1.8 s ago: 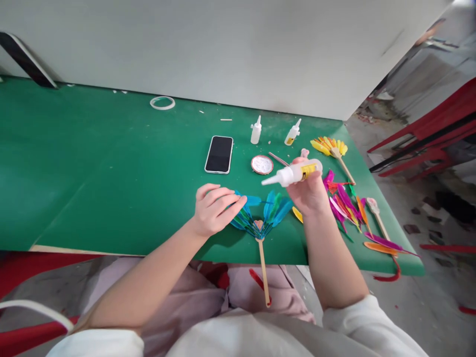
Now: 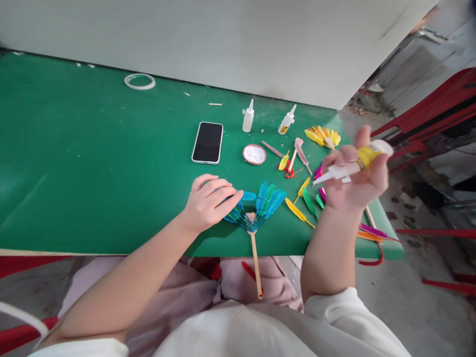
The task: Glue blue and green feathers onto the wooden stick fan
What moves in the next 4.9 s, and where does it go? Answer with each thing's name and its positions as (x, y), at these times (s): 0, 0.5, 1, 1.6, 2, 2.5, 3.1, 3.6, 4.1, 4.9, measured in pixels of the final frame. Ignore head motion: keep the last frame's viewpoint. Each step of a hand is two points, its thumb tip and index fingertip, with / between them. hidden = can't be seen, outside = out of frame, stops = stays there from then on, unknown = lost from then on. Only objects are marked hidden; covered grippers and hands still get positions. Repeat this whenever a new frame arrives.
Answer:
glue bottle with yellow label: (357, 162) (291, 176) (372, 172) (328, 217) (335, 209) (339, 179) (302, 169) (328, 165) (320, 181) (312, 200)
blue feather: (248, 196) (248, 197) (246, 191) (240, 191) (239, 193) (255, 198) (257, 202) (255, 201) (250, 190) (242, 184)
left hand: (234, 194)/(243, 197) (235, 195)/(245, 199) (239, 189)/(246, 186) (238, 185)/(239, 178) (237, 186)/(238, 169) (239, 209)/(251, 207) (242, 228)/(252, 223) (241, 222)/(255, 220) (232, 200)/(246, 195) (229, 187)/(236, 180)
right hand: (382, 152)/(361, 136) (306, 153)/(283, 165) (342, 165)/(349, 168) (319, 221)/(323, 217) (320, 211)/(329, 208) (365, 158)/(322, 176) (322, 148)/(293, 168) (331, 145)/(317, 139) unknown

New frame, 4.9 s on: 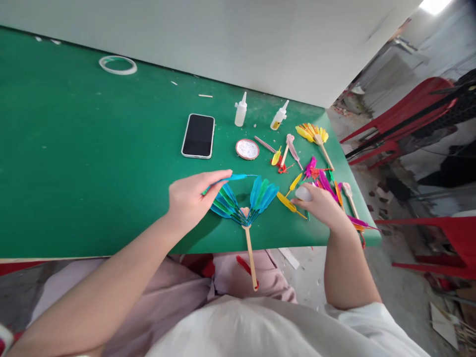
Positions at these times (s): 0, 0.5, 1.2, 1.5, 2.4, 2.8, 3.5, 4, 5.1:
glue bottle with yellow label: (303, 193) (317, 168) (291, 167) (295, 167) (293, 167) (304, 164) (302, 171) (305, 171) (289, 169)
blue feather: (237, 178) (255, 196) (253, 198) stops
left hand: (223, 181)/(230, 173) (242, 217)/(253, 214) (241, 222)/(251, 215) (243, 221)/(251, 214) (240, 218)/(250, 213) (239, 220)/(249, 214) (230, 226)/(252, 220) (233, 222)/(251, 218) (235, 222)/(247, 219)
right hand: (295, 199)/(301, 196) (341, 146)/(314, 163) (305, 149)/(292, 169) (305, 149)/(288, 162) (303, 148)/(290, 159) (328, 145)/(294, 159) (328, 156)/(297, 165) (327, 157)/(299, 166) (296, 152)/(284, 169)

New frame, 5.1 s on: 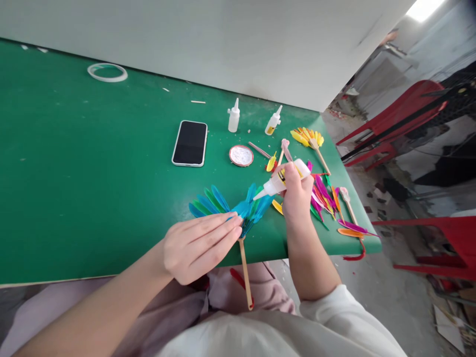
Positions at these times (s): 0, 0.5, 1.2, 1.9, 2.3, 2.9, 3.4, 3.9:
glue bottle with yellow label: (283, 178) (287, 179) (300, 176) (287, 180) (288, 179) (301, 165) (295, 170) (277, 176)
blue feather: (241, 209) (243, 210) (240, 208) (244, 210) (244, 210) (217, 184) (228, 185) (231, 193)
left hand: (225, 238)/(238, 235) (224, 239)/(241, 236) (222, 235)/(243, 233) (226, 241)/(241, 238) (225, 241)/(243, 237) (204, 189)/(208, 172) (226, 176)/(226, 154) (228, 185)/(227, 155)
right hand: (288, 162)/(278, 179) (298, 158)/(282, 176) (313, 157)/(289, 172) (297, 159)/(285, 178) (292, 160)/(284, 178) (307, 157)/(301, 163) (298, 167)/(295, 165) (269, 182)/(281, 167)

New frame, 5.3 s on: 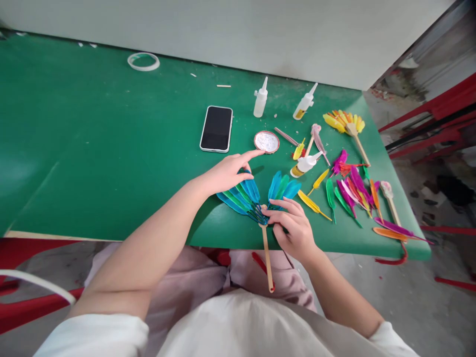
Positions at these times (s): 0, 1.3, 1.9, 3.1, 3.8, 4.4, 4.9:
left hand: (253, 176)/(265, 152) (250, 165)/(257, 148) (252, 183)/(260, 155) (253, 183)/(261, 156) (253, 184)/(261, 158) (255, 186)/(261, 157) (255, 188)/(263, 160)
right hand: (278, 221)/(269, 227) (272, 224)/(264, 227) (272, 224)/(263, 226) (275, 220)/(264, 220) (282, 216)/(267, 213) (263, 219)/(263, 212) (261, 219)/(263, 209)

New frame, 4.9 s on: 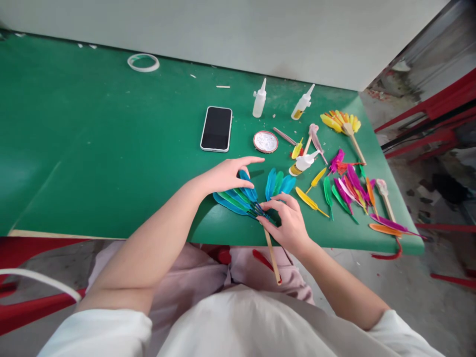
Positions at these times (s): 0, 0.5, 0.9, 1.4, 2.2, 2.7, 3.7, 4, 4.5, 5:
left hand: (255, 186)/(263, 159) (254, 188)/(263, 162) (253, 188)/(263, 162) (254, 187)/(263, 163) (254, 187)/(263, 163) (250, 170)/(255, 154) (252, 181)/(255, 160) (247, 167)/(246, 150) (250, 181)/(250, 161) (251, 181)/(252, 163)
right hand: (261, 216)/(262, 207) (261, 216)/(261, 208) (261, 217)/(260, 209) (262, 217)/(260, 211) (264, 217)/(261, 213) (265, 223)/(259, 217) (264, 221)/(256, 217) (266, 221)/(256, 217) (267, 222)/(257, 221) (267, 218)/(265, 213)

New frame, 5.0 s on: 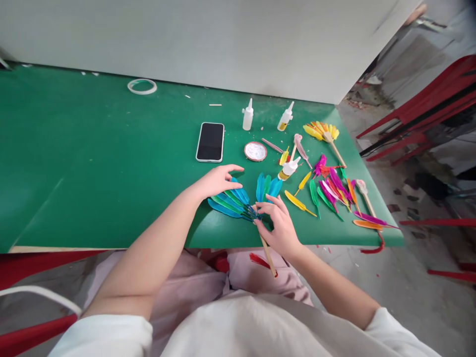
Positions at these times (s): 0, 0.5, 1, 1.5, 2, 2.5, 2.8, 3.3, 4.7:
right hand: (260, 220)/(257, 215) (255, 220)/(252, 218) (256, 219)/(251, 219) (255, 219)/(251, 219) (256, 219)/(251, 219) (258, 219)/(255, 207) (254, 222)/(250, 209) (255, 226)/(250, 209) (267, 226)/(259, 212)

